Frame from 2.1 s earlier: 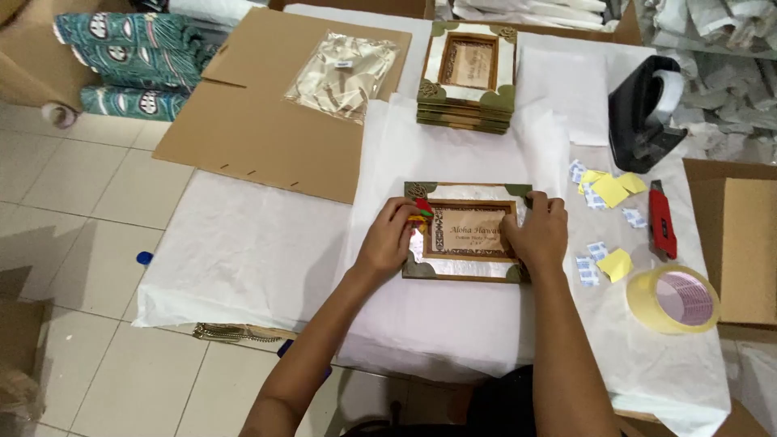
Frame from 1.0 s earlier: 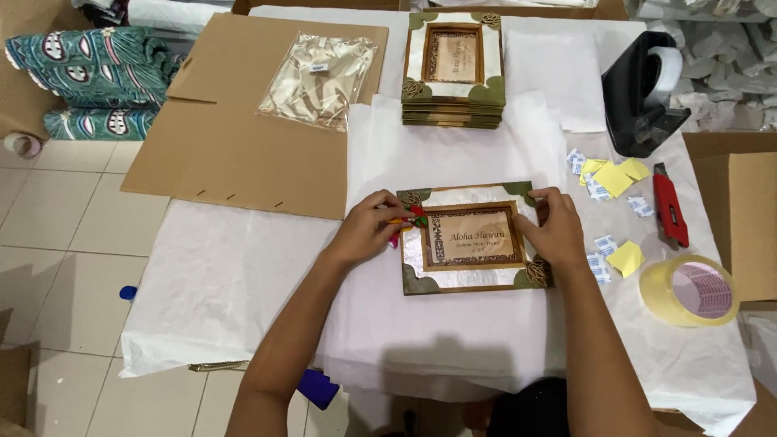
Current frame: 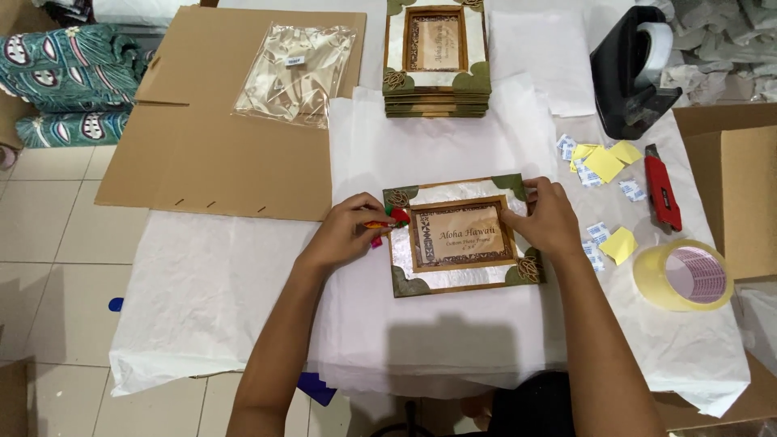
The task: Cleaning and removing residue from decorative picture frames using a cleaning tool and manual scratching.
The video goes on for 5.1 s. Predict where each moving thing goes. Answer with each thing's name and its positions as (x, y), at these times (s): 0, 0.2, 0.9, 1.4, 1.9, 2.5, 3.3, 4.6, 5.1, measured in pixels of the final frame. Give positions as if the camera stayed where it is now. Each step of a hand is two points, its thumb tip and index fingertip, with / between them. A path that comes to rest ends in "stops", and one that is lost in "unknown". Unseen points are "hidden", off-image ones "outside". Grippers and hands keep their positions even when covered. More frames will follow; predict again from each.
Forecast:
small red and green cleaning cloth: (390, 221) (387, 228) (398, 198) (395, 214) (396, 202) (396, 207) (402, 210) (422, 187) (506, 184)
left hand: (386, 230)/(391, 225) (382, 239)/(390, 236) (394, 207)/(399, 202) (391, 223)/(395, 218) (395, 207)/(399, 199) (399, 212)/(402, 201) (419, 221)/(417, 185) (427, 237)/(430, 207) (430, 237)/(431, 207)
right hand: (505, 213)/(527, 185) (503, 214)/(527, 185) (504, 214)/(529, 186) (503, 213)/(528, 187) (504, 216)/(528, 186) (503, 216)/(528, 185) (513, 202)/(535, 191) (430, 207)/(426, 182) (512, 210)/(522, 170)

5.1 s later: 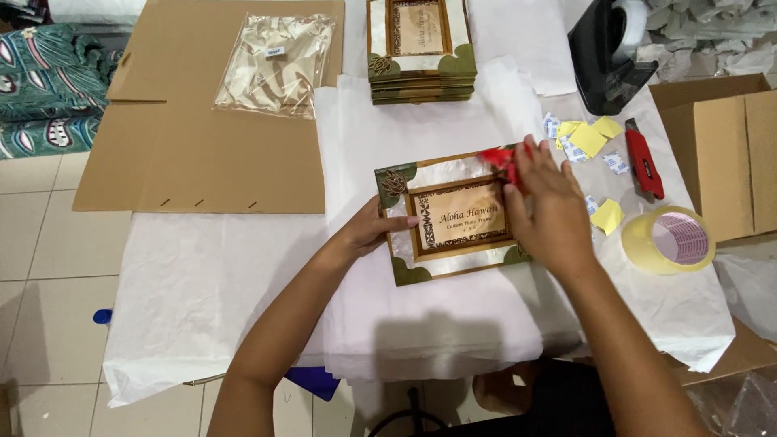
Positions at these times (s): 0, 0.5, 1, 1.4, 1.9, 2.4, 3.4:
small red and green cleaning cloth: (501, 163) (526, 207) (494, 231) (470, 243) (468, 241) (512, 243) (496, 233)
right hand: (509, 188)/(516, 148) (534, 245)/(540, 182) (500, 266)/(503, 229) (464, 285)/(460, 252) (478, 283)/(464, 254) (533, 245)/(520, 226) (503, 234)/(496, 215)

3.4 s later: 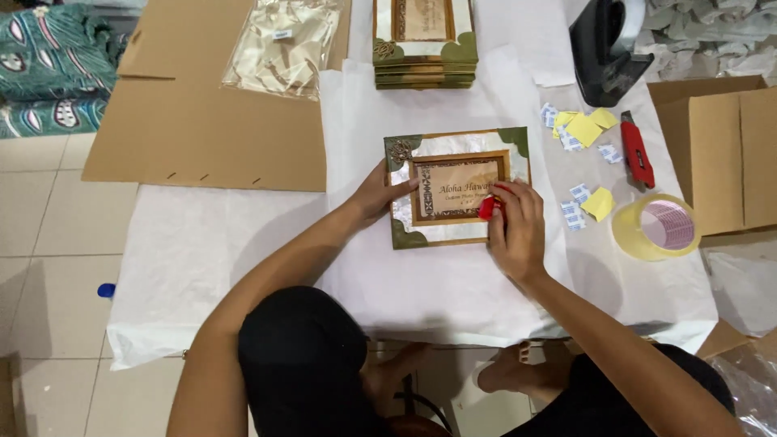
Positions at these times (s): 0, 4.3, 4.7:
small red and green cleaning cloth: (490, 208) (496, 186) (501, 175)
left hand: (430, 181)/(420, 154) (435, 407)/(436, 424) (402, 196)/(385, 172)
right hand: (498, 208)/(491, 190) (496, 207)/(505, 180) (507, 186)/(518, 157)

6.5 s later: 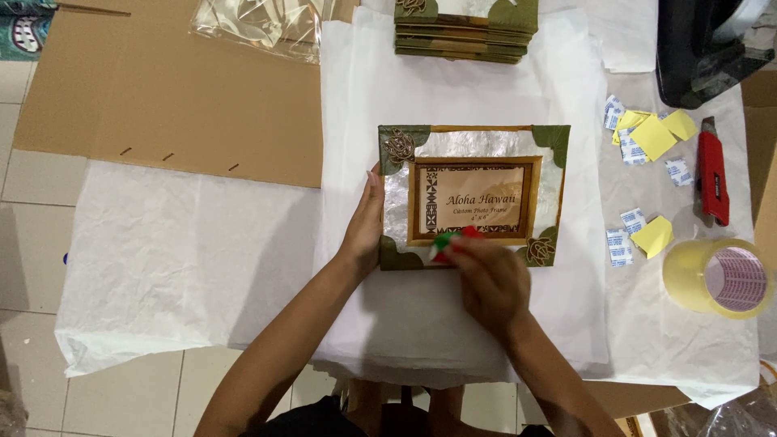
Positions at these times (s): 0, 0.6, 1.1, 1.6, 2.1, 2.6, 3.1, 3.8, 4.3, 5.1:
small red and green cleaning cloth: (452, 244) (455, 227) (452, 224) (479, 222) (454, 224) (464, 222) (466, 224) (463, 225) (451, 225) (447, 222)
left hand: (370, 180)/(378, 168) (373, 177)/(381, 164) (375, 177)/(381, 165) (410, 199)/(389, 156) (405, 210)/(390, 157) (396, 206)/(385, 156) stops
right hand: (461, 260)/(443, 251) (452, 251)/(436, 233) (445, 253)/(429, 235) (470, 239)/(460, 235) (449, 247)/(433, 235) (460, 245)/(446, 232) (459, 245)/(446, 231) (461, 246)/(448, 233) (450, 259)/(436, 233) (435, 259)/(424, 237)

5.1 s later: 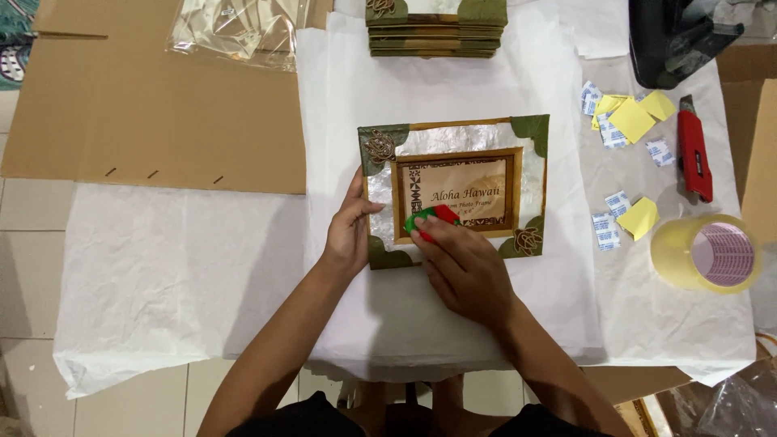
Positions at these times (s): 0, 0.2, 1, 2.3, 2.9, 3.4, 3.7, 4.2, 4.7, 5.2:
small red and green cleaning cloth: (430, 220) (445, 213) (463, 212) (438, 209) (437, 214) (426, 216) (429, 211) (435, 192) (429, 198) (422, 201)
right hand: (421, 257)/(408, 236) (436, 243)/(426, 223) (452, 239)/(445, 218) (428, 253)/(417, 217) (416, 265)/(409, 220) (413, 265)/(408, 224) (420, 257)/(411, 217) (392, 249)/(395, 197) (417, 222)/(419, 181) (418, 214)/(405, 183)

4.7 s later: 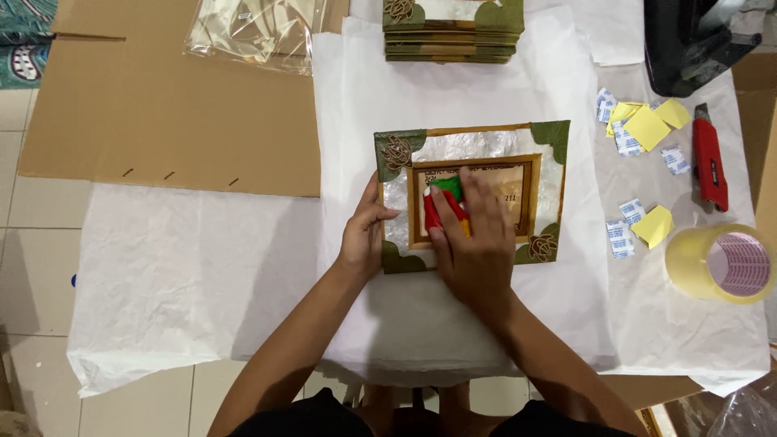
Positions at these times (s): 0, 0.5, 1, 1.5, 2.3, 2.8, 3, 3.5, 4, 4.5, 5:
small red and green cleaning cloth: (444, 204) (437, 207) (450, 205) (451, 192) (446, 200) (476, 188) (429, 201) (469, 189) (465, 187) (495, 182) (458, 194)
left hand: (401, 217)/(386, 163) (397, 217)/(384, 166) (392, 216)/(380, 168) (382, 218)/(374, 172) (389, 221)/(377, 169) (385, 219)/(375, 170) (391, 222)/(380, 170) (389, 216)/(376, 166) stops
right hand: (433, 229)/(434, 188) (433, 220)/(421, 189) (463, 209)/(448, 187) (460, 201)/(456, 192) (439, 212)/(437, 201) (483, 199)/(471, 197) (433, 221)/(422, 219) (478, 202)/(471, 200) (468, 198)/(457, 192) (499, 192)/(485, 189) (460, 207)/(444, 208)

